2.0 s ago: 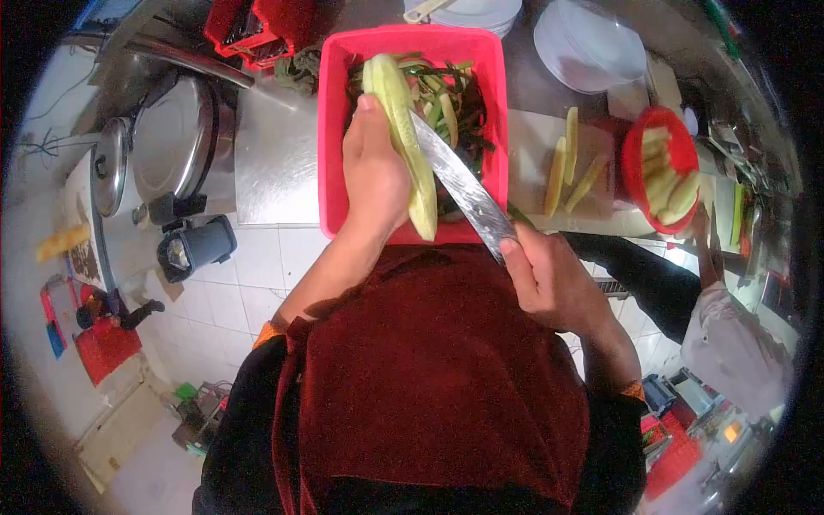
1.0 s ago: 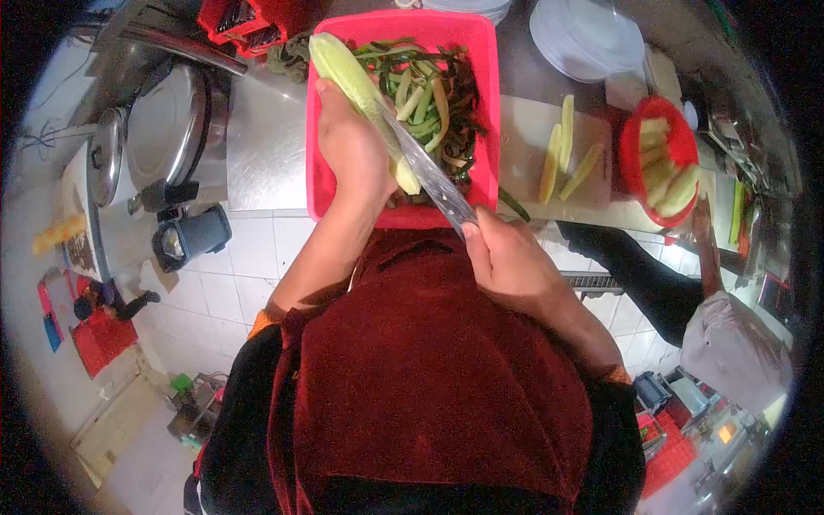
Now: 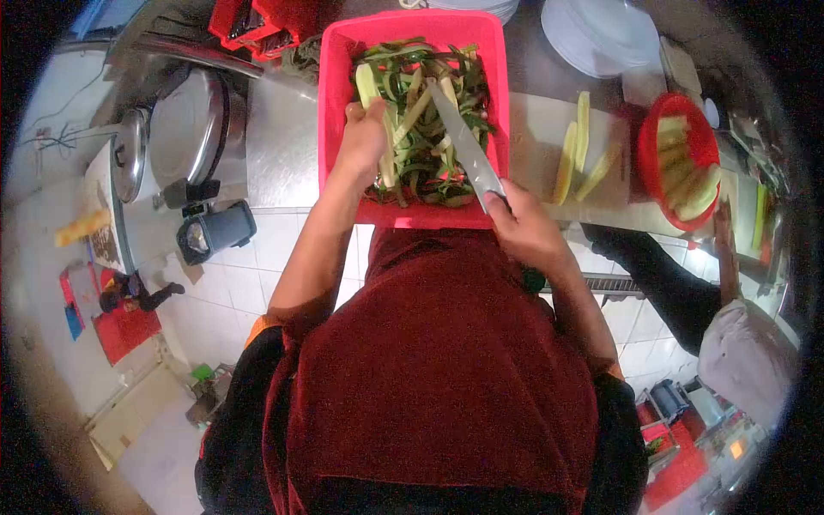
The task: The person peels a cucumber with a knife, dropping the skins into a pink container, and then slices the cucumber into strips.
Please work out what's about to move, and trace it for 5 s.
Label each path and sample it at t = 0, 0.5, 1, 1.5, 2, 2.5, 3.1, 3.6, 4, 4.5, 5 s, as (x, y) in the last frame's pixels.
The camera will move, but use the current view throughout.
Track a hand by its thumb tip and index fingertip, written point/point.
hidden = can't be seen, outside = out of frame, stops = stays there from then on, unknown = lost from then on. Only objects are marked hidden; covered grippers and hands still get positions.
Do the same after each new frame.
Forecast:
green-handled kitchen knife: (479, 171) (475, 157) (527, 104) (740, 193) (660, 240) (630, 238) (456, 137) (438, 138) (449, 175) (442, 193) (444, 211)
peeled cucumber quarter: (376, 122) (363, 122) (466, 153) (707, 167) (706, 191) hidden hidden hidden hidden hidden hidden
peeled cucumber quarter: (582, 129) (582, 129) (582, 129) (582, 129) (587, 133) (601, 91) (375, 150) (349, 144) (369, 132) (363, 137) (370, 129)
left hand: (371, 93)/(375, 103) (381, 109)/(377, 105) (479, 125)/(489, 160) (532, 182)/(522, 188) (599, 127)/(578, 101) (622, 69)/(610, 40) (343, 97)/(384, 112) (321, 101)/(360, 104) (342, 86)/(378, 82) (334, 105)/(387, 124) (333, 98)/(385, 96)
right hand: (485, 195)/(487, 189) (475, 182)/(479, 171) (485, 122)/(503, 105) (734, 161)/(737, 171) (649, 252)/(653, 247) (625, 260)/(619, 262) (484, 159)/(495, 168) (468, 163)/(486, 170) (474, 199)/(482, 215) (463, 221)/(475, 226) (461, 242)/(471, 239)

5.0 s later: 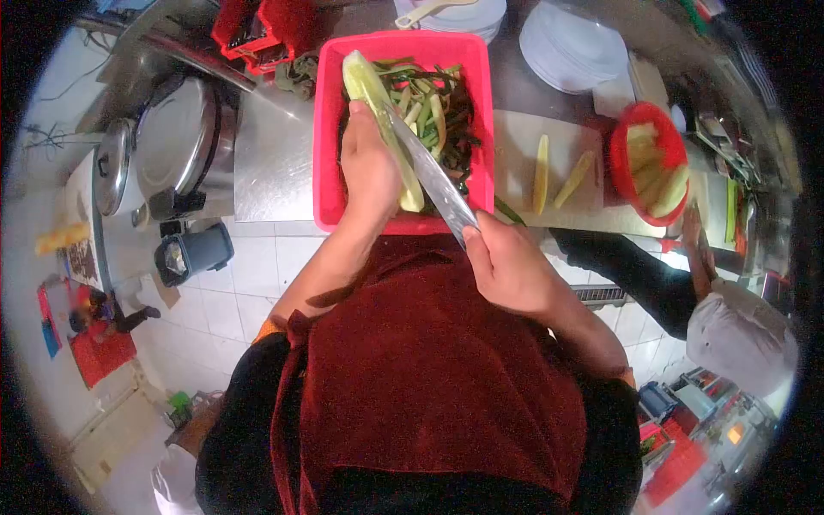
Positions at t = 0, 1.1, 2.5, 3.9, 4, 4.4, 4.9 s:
green-handled kitchen knife: (451, 203) (470, 217) (490, 118) (490, 131) (490, 140) (474, 168) (476, 168)
peeled cucumber quarter: (384, 129) (363, 99) (398, 124) (414, 128) (411, 126) (399, 123) (397, 100)
left hand: (352, 98)/(394, 101) (331, 83)/(382, 86) (393, 128)/(401, 103) (379, 100)/(427, 117) (377, 101)/(425, 116) (364, 95)/(407, 107) (362, 69)/(408, 68)
right hand: (468, 230)/(475, 229) (498, 254)/(505, 255) (474, 113)/(471, 109) (523, 159)/(526, 171) (524, 166)/(527, 178) (496, 191)/(504, 199) (498, 189)/(501, 194)

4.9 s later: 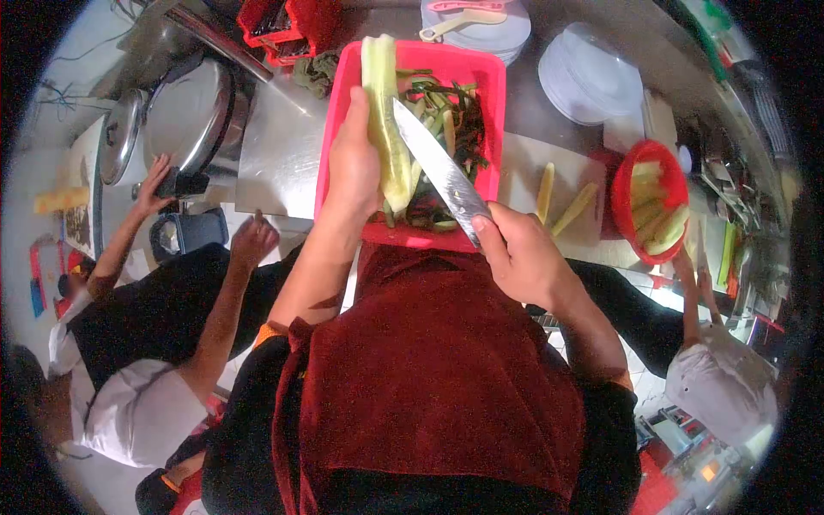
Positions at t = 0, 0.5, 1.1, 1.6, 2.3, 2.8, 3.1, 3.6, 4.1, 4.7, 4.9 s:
green-handled kitchen knife: (461, 196) (455, 218) (459, 222) (461, 212) (456, 224) (467, 237) (500, 230) (469, 182) (469, 170) (471, 185) (487, 207)
peeled cucumber quarter: (386, 122) (374, 113) (381, 116) (400, 115) (397, 121) (396, 132) (398, 151) (408, 159) (418, 156) (399, 166) (375, 143)
left hand: (358, 87)/(405, 88) (351, 104)/(396, 112) (355, 112)/(397, 109) (375, 104)/(416, 105) (374, 108)/(415, 109) (390, 119)/(400, 121) (403, 140)/(398, 135) (420, 153)/(415, 149) (403, 145)/(423, 130) (400, 141)/(406, 143) (369, 125)/(379, 119)
right hand: (479, 219)/(483, 224) (473, 237)/(478, 239) (474, 247)/(482, 249) (469, 230)/(471, 241) (465, 239)/(467, 249) (477, 245)/(476, 260) (505, 250)/(504, 242) (448, 202)/(455, 188) (442, 199)/(453, 175) (447, 206)/(458, 190) (483, 220)/(494, 200)

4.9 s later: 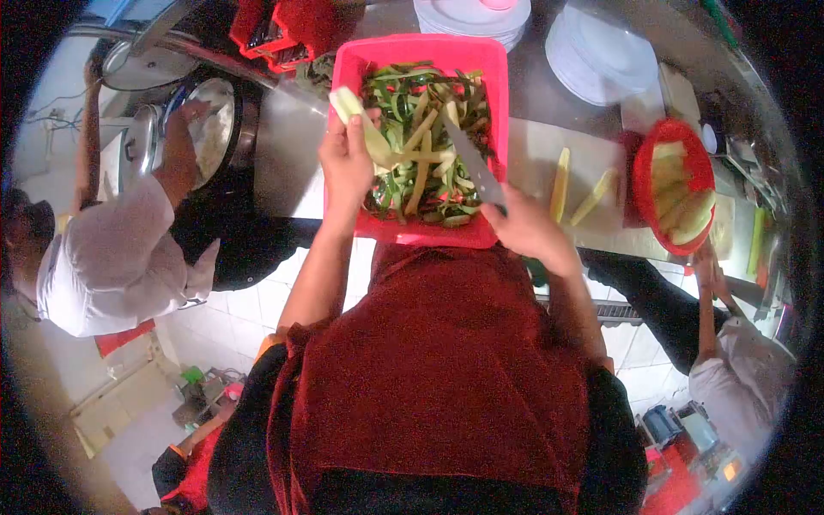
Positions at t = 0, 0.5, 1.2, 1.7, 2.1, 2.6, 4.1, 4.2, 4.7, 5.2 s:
green-handled kitchen knife: (487, 187) (460, 79) (586, 115) (709, 223) (665, 247) (597, 210) (458, 159) (453, 165) (452, 186) (449, 187)
peeled cucumber quarter: (363, 129) (421, 122) (524, 110) (684, 179) hidden hidden hidden hidden hidden hidden
peeled cucumber quarter: (560, 185) (560, 185) (560, 185) (560, 185) (562, 189) (505, 136) (371, 152) (367, 153) (373, 145) (369, 121)
left hand: (355, 112)/(366, 105) (422, 115)/(406, 101) (408, 143)/(406, 127) (487, 156)/(481, 146) (570, 194)/(564, 171) (522, 148)/(534, 121) (347, 123)/(390, 121) (346, 122)/(387, 118) (346, 113)/(386, 118) (347, 111)/(395, 138)
right hand: (482, 200)/(495, 179) (428, 98)/(446, 73) (565, 91)/(578, 91) (718, 204)/(715, 200) (655, 246)/(654, 239) (604, 236)/(594, 232) (484, 188)/(493, 193) (481, 191)/(489, 195) (477, 206)/(485, 214) (469, 205)/(472, 205)

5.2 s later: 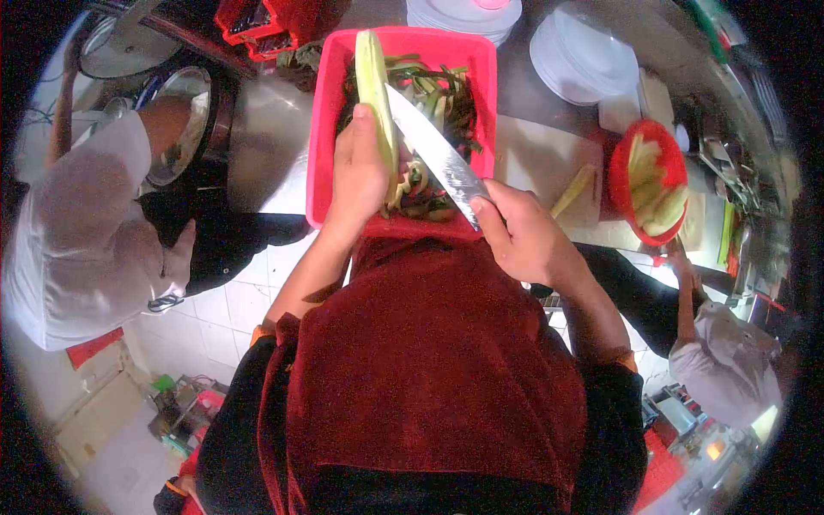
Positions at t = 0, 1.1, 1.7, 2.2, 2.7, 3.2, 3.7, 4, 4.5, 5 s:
green-handled kitchen knife: (457, 180) (449, 182) (468, 150) (485, 119) (479, 80) (474, 121) (466, 135) (457, 150) (459, 163) (448, 174)
peeled cucumber quarter: (377, 109) (374, 80) (346, 111) (398, 134) (411, 139) (404, 131) (394, 129) (388, 118) (391, 101) (366, 89)
left hand: (356, 97)/(402, 128) (348, 66)/(394, 78) (307, 101)/(349, 96) (360, 148)/(423, 103) (393, 109)/(438, 142) (376, 100)/(425, 108) (365, 95)/(411, 107) (359, 87)/(400, 99) (351, 70)/(388, 78) (335, 77)/(392, 87)
right hand: (478, 198)/(478, 198) (466, 204)/(470, 199) (478, 192)/(480, 194) (476, 112)/(468, 108) (476, 83)/(462, 88) (496, 137)/(505, 159) (486, 158)/(491, 175) (479, 173)/(485, 185) (476, 181)/(482, 194) (469, 191)/(476, 202)

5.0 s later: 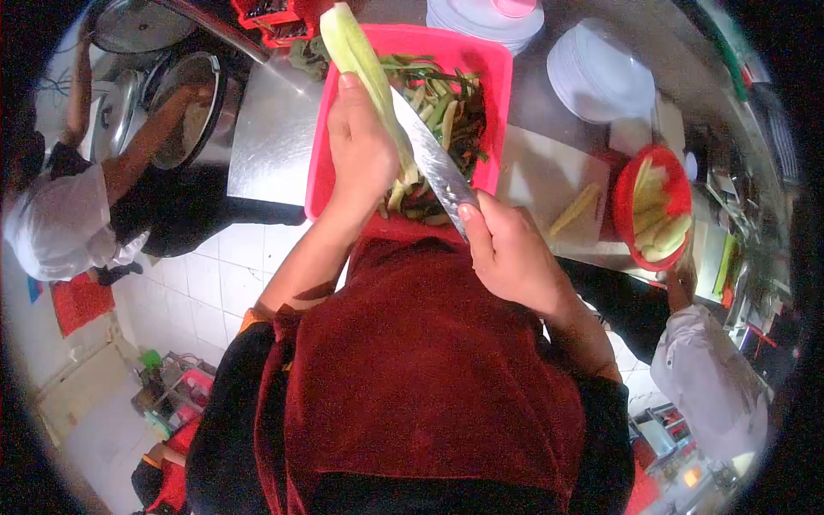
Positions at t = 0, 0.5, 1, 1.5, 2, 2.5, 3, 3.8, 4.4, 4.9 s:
green-handled kitchen knife: (447, 183) (441, 192) (457, 199) (513, 148) (586, 156) (698, 259) (603, 299) (603, 284) (494, 107) (431, 91)
peeled cucumber quarter: (371, 88) (354, 83) (367, 89) (381, 90) (539, 150) (678, 244) hidden hidden hidden hidden
peeled cucumber quarter: (574, 210) (574, 210) (574, 210) (574, 210) (574, 210) (574, 210) (576, 210) (565, 200) (423, 133) (372, 133)
left hand: (339, 74)/(397, 88) (320, 72)/(374, 70) (351, 75)/(388, 89) (378, 83)/(396, 103) (412, 170)/(404, 172) (545, 201)/(534, 195) (588, 216)/(586, 198) (566, 200)/(559, 191) (417, 127)/(443, 148) (358, 107)/(402, 119)
right hand: (466, 203)/(472, 214) (456, 216)/(462, 221) (466, 203)/(464, 226) (496, 158)/(496, 148) (575, 134)/(578, 133) (701, 232)/(700, 242) (588, 310)/(594, 306) (594, 281)/(595, 284) (466, 120)/(478, 98) (416, 91)/(418, 77)

